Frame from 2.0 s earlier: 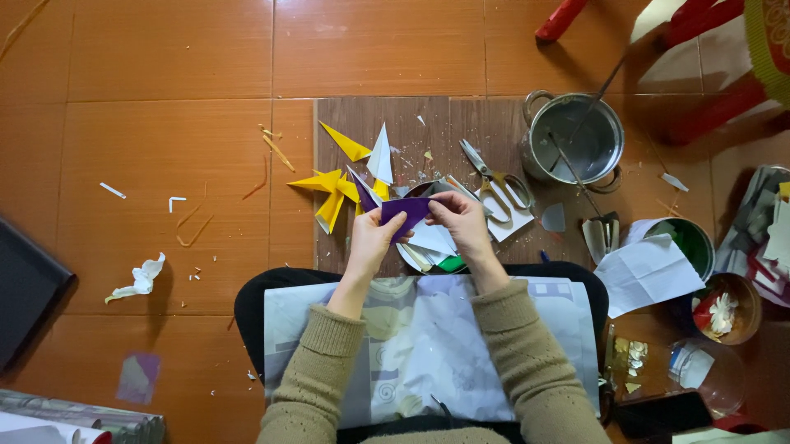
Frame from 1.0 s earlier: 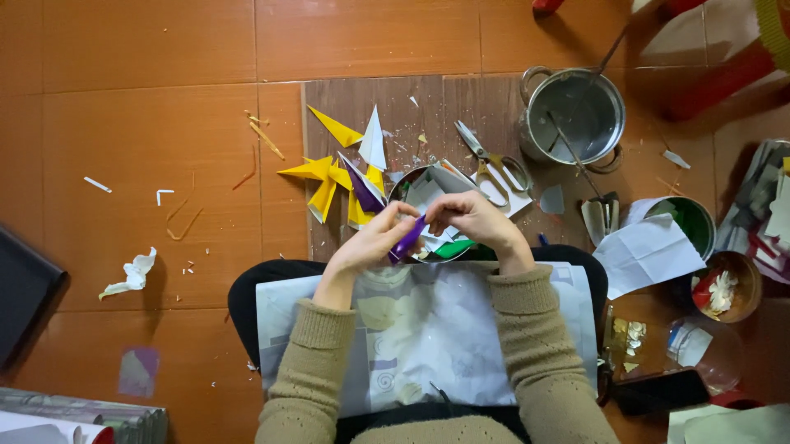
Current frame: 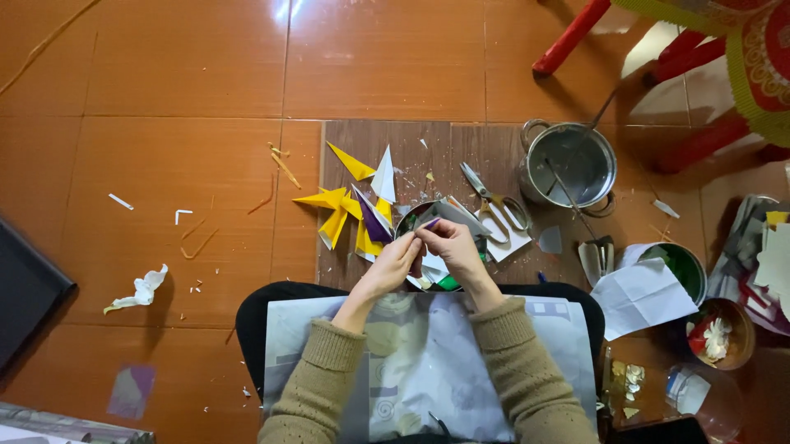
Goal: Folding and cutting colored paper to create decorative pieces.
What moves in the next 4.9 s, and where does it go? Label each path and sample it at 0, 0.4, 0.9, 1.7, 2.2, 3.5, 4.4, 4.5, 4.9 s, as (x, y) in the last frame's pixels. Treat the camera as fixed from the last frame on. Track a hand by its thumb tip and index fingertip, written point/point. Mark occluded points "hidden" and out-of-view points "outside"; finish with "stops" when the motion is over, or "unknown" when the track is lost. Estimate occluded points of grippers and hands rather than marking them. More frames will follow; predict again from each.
narrow folded purple paper: (423, 231) (421, 235) (418, 228) (395, 223) (390, 197) stops
purple paper triangle with white back: hidden hidden hidden hidden hidden (414, 220) (414, 219) (414, 216) (393, 218)
left hand: (420, 242)/(420, 260) (420, 243)/(420, 264) (420, 246)/(424, 257) (382, 226)/(382, 215) (362, 215)/(342, 206) (393, 224)/(400, 228) (403, 224)/(407, 229) (402, 225)/(404, 226) (386, 224)/(382, 215)
right hand: (416, 233)/(416, 233) (425, 223)/(430, 228) (412, 236)/(415, 238) (436, 223)/(436, 224) (431, 261)/(433, 242) (427, 227)/(427, 205) (425, 232)/(422, 226) (422, 233)/(419, 231) (411, 249)/(405, 251)

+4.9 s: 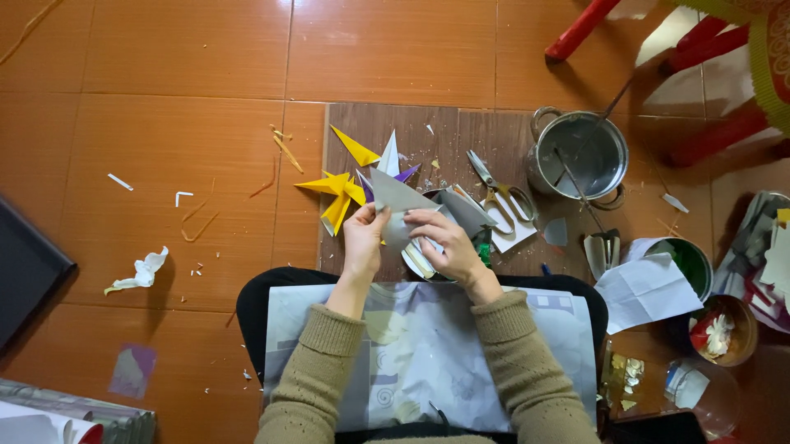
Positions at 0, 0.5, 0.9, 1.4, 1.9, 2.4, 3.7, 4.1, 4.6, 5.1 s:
purple paper triangle with white back: (399, 203) (426, 221) (417, 224) (411, 236) (413, 253) (432, 284) (416, 218) (415, 218) (414, 218) (429, 247)
left hand: (392, 209)/(388, 201) (401, 239)/(420, 221) (418, 223)/(418, 205) (399, 218)/(406, 205) (408, 214)/(418, 220) (432, 262)/(430, 217) (419, 223)/(411, 215) (416, 221)/(409, 216) (418, 222)/(409, 213) (405, 244)/(426, 236)
right hand: (417, 235)/(411, 237) (439, 210)/(434, 211) (414, 224)/(420, 225) (424, 242)/(429, 237) (426, 245)/(429, 236) (442, 247)/(420, 217) (446, 214)/(447, 212) (445, 214)/(448, 211) (450, 215)/(448, 211) (468, 222)/(464, 222)

